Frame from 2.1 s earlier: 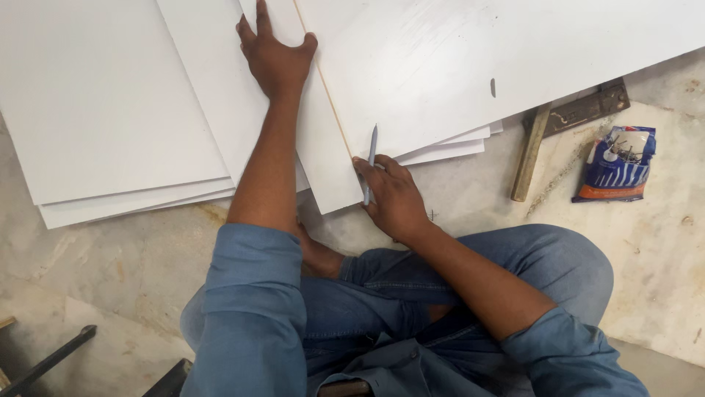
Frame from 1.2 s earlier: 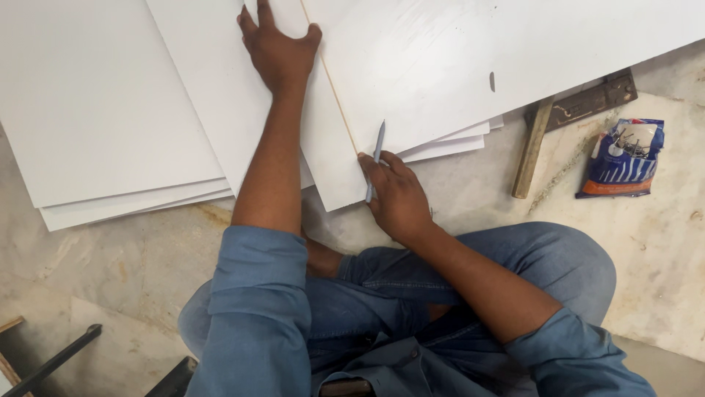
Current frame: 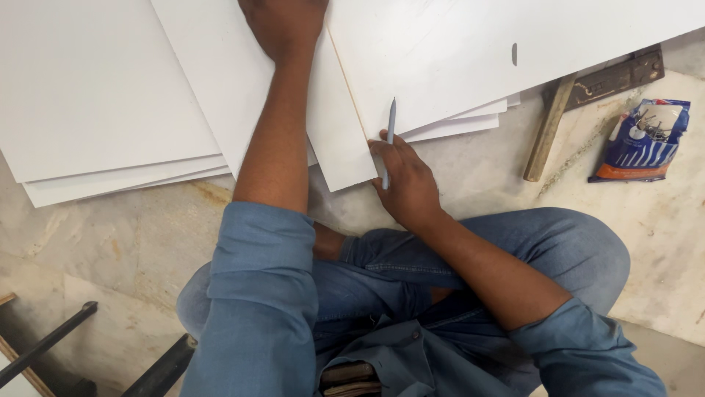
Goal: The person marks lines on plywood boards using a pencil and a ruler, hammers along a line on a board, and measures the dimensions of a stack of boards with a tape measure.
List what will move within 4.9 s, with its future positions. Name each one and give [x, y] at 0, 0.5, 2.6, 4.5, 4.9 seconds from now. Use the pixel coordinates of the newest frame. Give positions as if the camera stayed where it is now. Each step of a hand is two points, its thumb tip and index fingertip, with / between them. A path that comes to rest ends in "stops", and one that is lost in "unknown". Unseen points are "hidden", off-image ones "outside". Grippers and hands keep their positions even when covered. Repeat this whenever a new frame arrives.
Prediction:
narrow white plywood strip: [328, 96] [330, 95] [327, 94] [339, 69] [340, 83]
left hand: outside outside [310, 11]/[289, 12] [341, 62]/outside [338, 56]/outside

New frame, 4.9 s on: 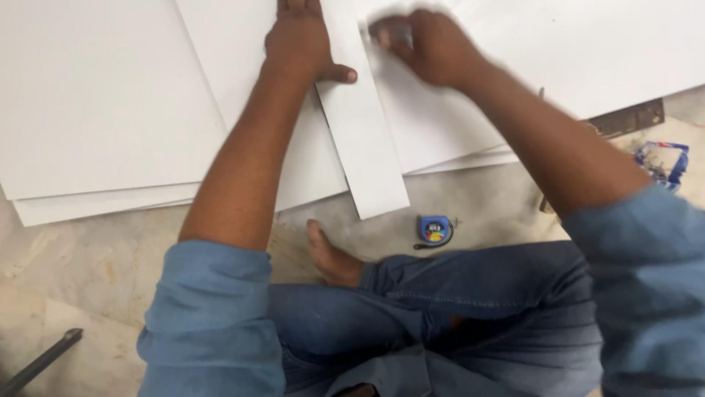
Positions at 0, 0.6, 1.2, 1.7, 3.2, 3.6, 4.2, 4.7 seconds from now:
narrow white plywood strip: [352, 108] [356, 114] [353, 114] [351, 114] [354, 121] stops
gray-blue pencil: hidden [418, 160] [414, 166] [414, 169] [421, 172] stops
left hand: [352, 82]/outside [344, 79]/[303, 8] [342, 80]/[303, 12] [340, 82]/[294, 4] [343, 79]/[307, 39] stops

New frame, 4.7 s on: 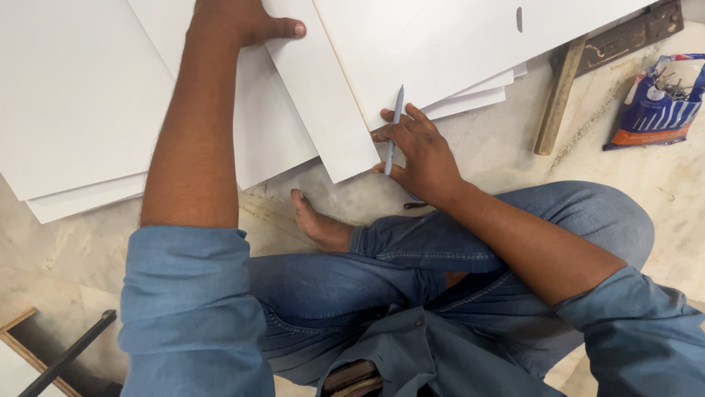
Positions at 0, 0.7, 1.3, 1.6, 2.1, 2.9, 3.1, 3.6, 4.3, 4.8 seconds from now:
gray-blue pencil: [394, 130] [405, 93] [354, 52] [353, 52] [353, 50] [353, 51] [355, 52] [398, 34] [375, 63] [375, 65]
left hand: [303, 36]/[261, 1] [305, 39]/outside [303, 40]/outside [301, 41]/outside [302, 40]/outside [301, 41]/outside [303, 41]/outside [305, 32]/[262, 1] stops
right hand: [376, 170]/[379, 139] [397, 92]/[390, 77] [341, 148]/[338, 54] [339, 147]/[336, 55] [340, 146]/[336, 53] [342, 146]/[336, 54] [344, 147]/[338, 50] [385, 74]/[373, 38] [382, 150]/[352, 64] [378, 148]/[353, 68]

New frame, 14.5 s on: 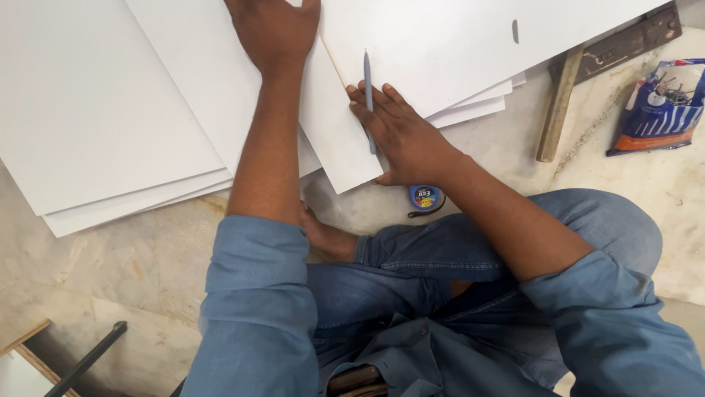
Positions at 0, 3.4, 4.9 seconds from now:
gray-blue pencil: [369, 100] hidden [409, 142]

